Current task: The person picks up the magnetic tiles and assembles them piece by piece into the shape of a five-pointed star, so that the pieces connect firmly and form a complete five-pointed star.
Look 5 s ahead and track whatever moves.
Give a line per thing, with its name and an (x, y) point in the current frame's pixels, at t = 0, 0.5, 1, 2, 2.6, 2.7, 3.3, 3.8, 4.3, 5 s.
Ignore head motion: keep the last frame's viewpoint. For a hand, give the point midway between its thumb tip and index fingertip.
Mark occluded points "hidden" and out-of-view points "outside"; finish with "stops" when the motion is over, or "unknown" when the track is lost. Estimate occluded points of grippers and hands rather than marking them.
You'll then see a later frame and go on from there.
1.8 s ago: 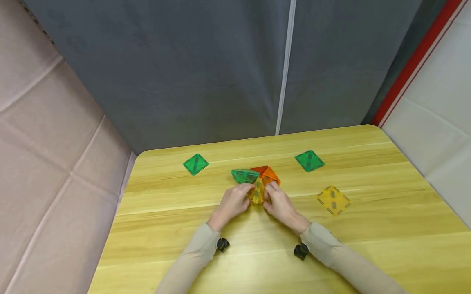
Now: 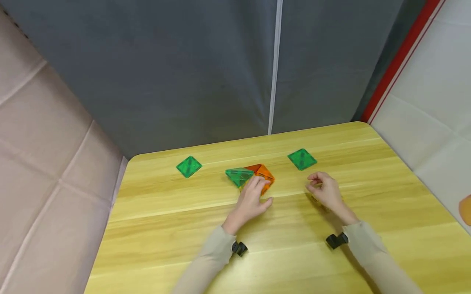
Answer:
yellow magnetic tile piece: (325, 196) (325, 196) (328, 199) (323, 200) (325, 200) (325, 200) (326, 202) (326, 202) (326, 202) (313, 188)
left hand: (272, 191) (304, 194) (323, 199) (313, 197) (315, 200) (316, 200) (315, 201) (316, 200) (315, 200) (304, 192)
right hand: (309, 184) (332, 192) (335, 202) (337, 205) (336, 205) (335, 205) (341, 207) (344, 207) (342, 205) (324, 194)

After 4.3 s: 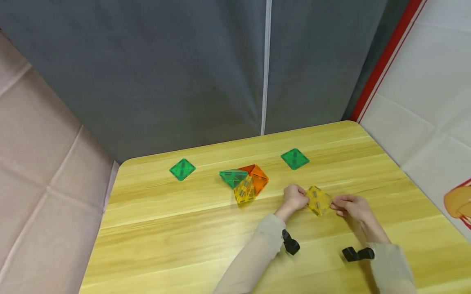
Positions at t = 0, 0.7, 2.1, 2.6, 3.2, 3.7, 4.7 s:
red, orange and green magnetic tile assembly: (249, 176) (249, 176) (249, 176) (249, 176) (243, 174) (241, 178) (236, 183)
yellow magnetic tile piece: (244, 190) (244, 190) (244, 190) (244, 190) (235, 191) (225, 192) (215, 179)
yellow magnetic tile piece: (319, 200) (306, 187) (265, 183) (264, 184) (261, 191) (248, 202) (220, 197)
left hand: (309, 198) (298, 191) (259, 190) (261, 187) (264, 193) (250, 204) (214, 203)
right hand: (335, 202) (317, 192) (274, 185) (269, 182) (265, 189) (255, 201) (243, 193)

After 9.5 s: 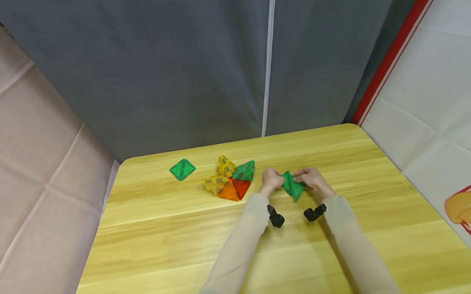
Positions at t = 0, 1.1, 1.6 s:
green magnetic tile piece: (293, 186) (283, 180) (251, 185)
left hand: (282, 180) (275, 181) (245, 189)
right hand: (296, 177) (292, 179) (262, 190)

